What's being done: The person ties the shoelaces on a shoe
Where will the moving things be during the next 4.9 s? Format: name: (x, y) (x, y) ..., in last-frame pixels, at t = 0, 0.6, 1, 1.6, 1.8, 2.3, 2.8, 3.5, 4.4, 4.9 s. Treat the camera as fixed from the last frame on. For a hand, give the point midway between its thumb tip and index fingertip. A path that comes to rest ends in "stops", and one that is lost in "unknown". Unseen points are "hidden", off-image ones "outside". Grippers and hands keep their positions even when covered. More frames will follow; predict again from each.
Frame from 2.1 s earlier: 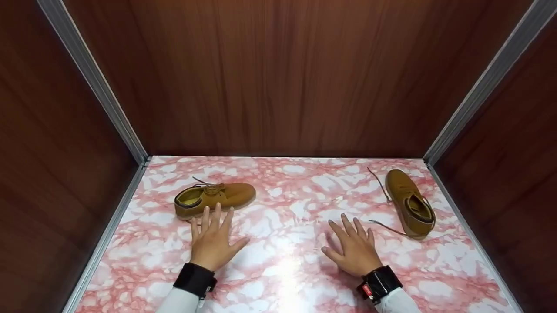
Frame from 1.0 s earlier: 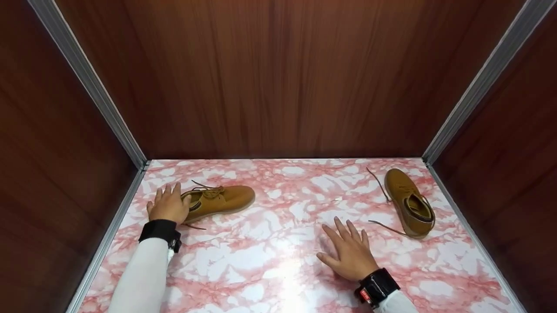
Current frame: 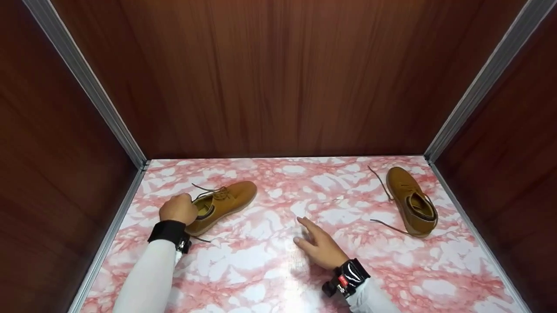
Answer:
tan lace-up shoe: (219, 205) (250, 214) (276, 219) (291, 218) (293, 220) (302, 233) (297, 236) stops
left hand: (196, 204) (227, 216) (254, 229) (273, 234) (279, 231) (275, 231) (277, 236) (283, 232) (277, 218) (277, 211)
right hand: (300, 225) (300, 217) (298, 217) (296, 216) (303, 216) (315, 226) (310, 228) (307, 219) (315, 211) (326, 200)

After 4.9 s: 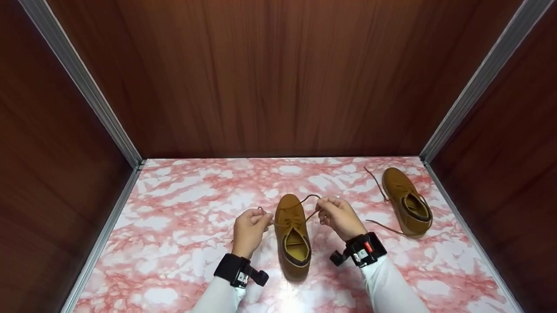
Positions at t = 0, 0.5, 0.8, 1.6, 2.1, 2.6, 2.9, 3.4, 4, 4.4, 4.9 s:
left hand: (273, 211) (269, 195) (294, 181) (300, 205) (307, 215) (300, 213) (302, 212) (301, 210) (299, 211) (300, 210) (300, 203)
right hand: (322, 201) (341, 190) (346, 191) (343, 192) (324, 175) (310, 175) (323, 182) (318, 206) (315, 219) (320, 222) (326, 215)

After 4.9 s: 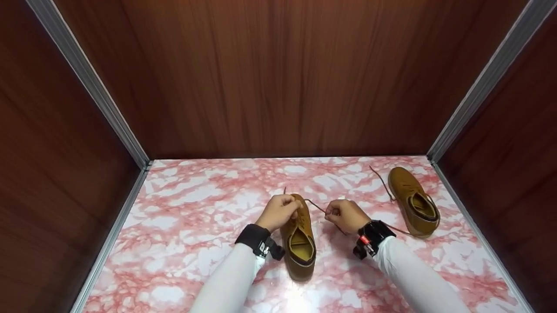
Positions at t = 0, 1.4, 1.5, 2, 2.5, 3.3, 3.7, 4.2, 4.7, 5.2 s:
left hand: (304, 202) (299, 202) (299, 202) (298, 201) (298, 201) (297, 204) (295, 206) (292, 211) (290, 216) (290, 218)
right hand: (331, 215) (330, 203) (328, 202) (321, 200) (315, 202) (311, 218) (311, 221) (319, 215) stops

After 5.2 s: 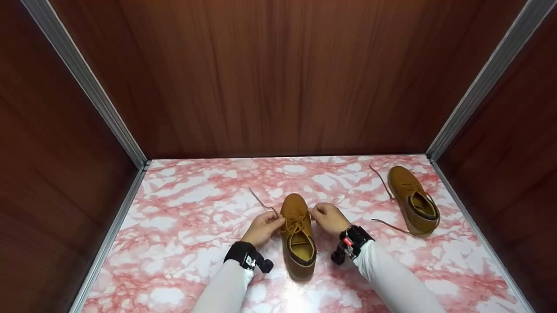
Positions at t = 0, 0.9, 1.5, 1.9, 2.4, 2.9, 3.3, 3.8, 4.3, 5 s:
left hand: (290, 218) (290, 221) (291, 221) (291, 220) (291, 221) (291, 221) (291, 217) (288, 206) (286, 201) (285, 201)
right hand: (315, 212) (315, 217) (315, 220) (314, 220) (316, 219) (323, 199) (329, 187) (315, 193) (324, 188) (345, 191)

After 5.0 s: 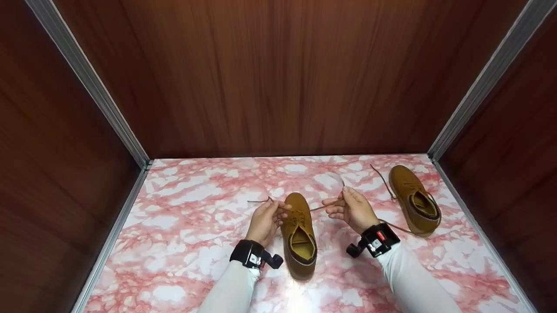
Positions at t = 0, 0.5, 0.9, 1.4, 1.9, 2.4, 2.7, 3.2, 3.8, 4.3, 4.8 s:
left hand: (286, 200) (280, 203) (277, 207) (277, 211) (278, 211) (281, 214) (282, 219) stops
right hand: (346, 190) (349, 193) (350, 196) (354, 202) (352, 204) (347, 202) (344, 204) (343, 200) (292, 181) (309, 195) (295, 223)

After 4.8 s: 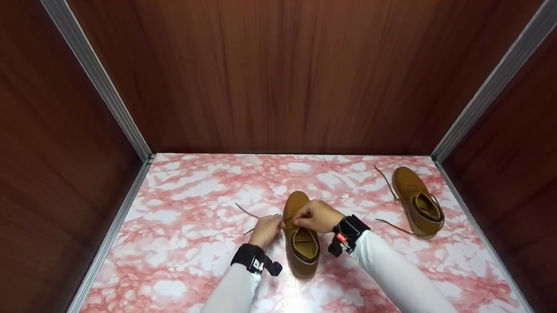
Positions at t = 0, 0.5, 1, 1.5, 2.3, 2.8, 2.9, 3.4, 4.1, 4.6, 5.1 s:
left hand: (288, 219) (288, 218) (287, 219) (264, 210) (266, 220) (261, 208) (259, 205) (257, 197) (267, 209) (289, 220) (313, 236)
right hand: (299, 221) (298, 229) (299, 222) (300, 217) (300, 217) (301, 212) (301, 212) (303, 213) (305, 211) (311, 205) (311, 207)

